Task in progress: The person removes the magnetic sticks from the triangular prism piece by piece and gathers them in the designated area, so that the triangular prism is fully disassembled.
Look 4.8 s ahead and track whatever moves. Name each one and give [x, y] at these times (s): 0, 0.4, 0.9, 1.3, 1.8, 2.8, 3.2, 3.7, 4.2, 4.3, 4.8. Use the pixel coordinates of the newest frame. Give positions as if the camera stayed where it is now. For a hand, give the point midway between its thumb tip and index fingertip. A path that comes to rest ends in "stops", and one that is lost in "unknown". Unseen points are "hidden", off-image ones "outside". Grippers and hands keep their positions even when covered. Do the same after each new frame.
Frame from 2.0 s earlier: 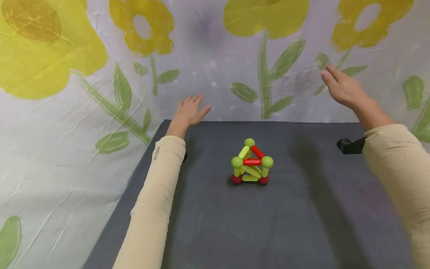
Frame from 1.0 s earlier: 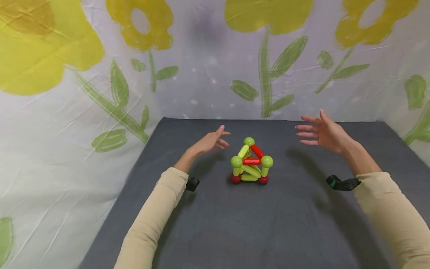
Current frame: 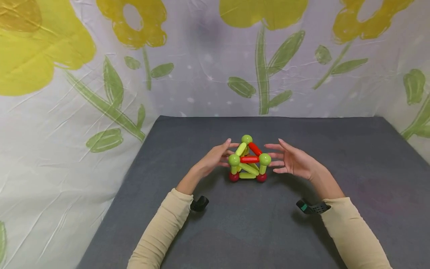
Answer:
green magnetic ball: [265, 159] [265, 159] [265, 159] [265, 159] [265, 156] [266, 155] [267, 153] [268, 154] [277, 145] [278, 143] [282, 135]
left hand: [230, 142] [229, 139] [231, 145] [232, 153] stops
right hand: [267, 144] [264, 144] [262, 146] [259, 150] [256, 157] [260, 153] [260, 151] [262, 151] [271, 142] [273, 141] [278, 133]

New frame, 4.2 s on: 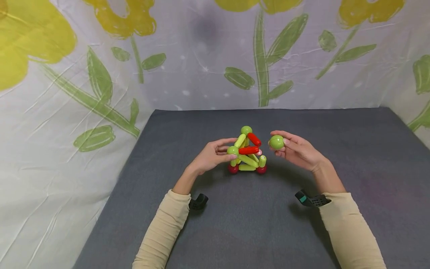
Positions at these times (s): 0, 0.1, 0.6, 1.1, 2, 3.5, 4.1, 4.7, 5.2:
green magnetic ball: [276, 142] [278, 140] [282, 130] [288, 125] stops
right hand: [271, 138] [272, 137] [278, 128] [284, 123] [284, 120] [287, 115] [272, 123] [257, 131] [250, 133]

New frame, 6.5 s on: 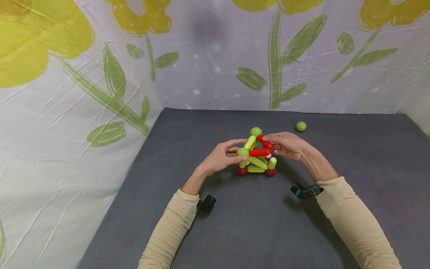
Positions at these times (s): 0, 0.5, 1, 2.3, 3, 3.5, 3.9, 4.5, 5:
red magnetic stick: [265, 142] [268, 142] [278, 136] [307, 136] [308, 135] stops
right hand: [257, 138] [257, 137] [269, 130] [303, 133] [306, 133] [306, 133] [308, 133] [312, 128] [305, 126]

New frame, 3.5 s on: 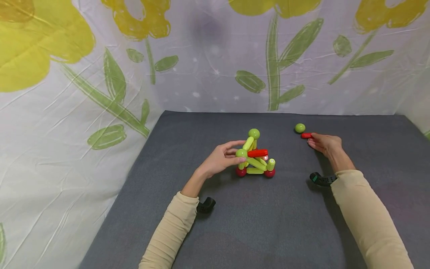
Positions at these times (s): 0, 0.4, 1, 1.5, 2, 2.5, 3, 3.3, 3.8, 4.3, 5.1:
red magnetic stick: [258, 153] [258, 153] [258, 153] [258, 153] [258, 153] [258, 153] [258, 153] [258, 153] [257, 153] [258, 153] [267, 141]
right hand: [305, 134] [306, 134] [311, 130] [304, 128] [282, 144] [268, 142] [253, 142] [247, 150] [243, 155] [244, 156] [254, 136]

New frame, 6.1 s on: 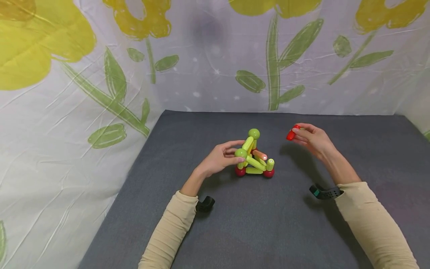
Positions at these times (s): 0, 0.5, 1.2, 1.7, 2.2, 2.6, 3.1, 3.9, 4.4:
red magnetic stick: [293, 133] [303, 136] [308, 139] stops
right hand: [287, 127] [298, 131] [305, 135] [308, 138] [309, 138] [310, 137] [314, 137] [306, 132] [288, 139]

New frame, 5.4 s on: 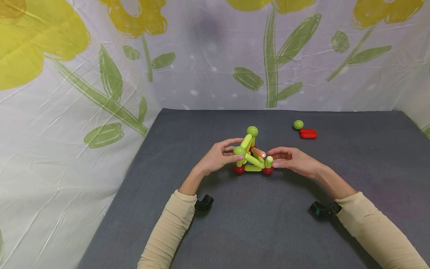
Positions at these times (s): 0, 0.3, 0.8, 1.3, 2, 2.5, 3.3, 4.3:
light green magnetic stick: [269, 162] [269, 162] [270, 162] [271, 162] [272, 159] [278, 150] [296, 141] [309, 140]
right hand: [265, 158] [262, 162] [263, 164] [264, 163] [265, 158] [271, 147] [293, 137] [305, 137]

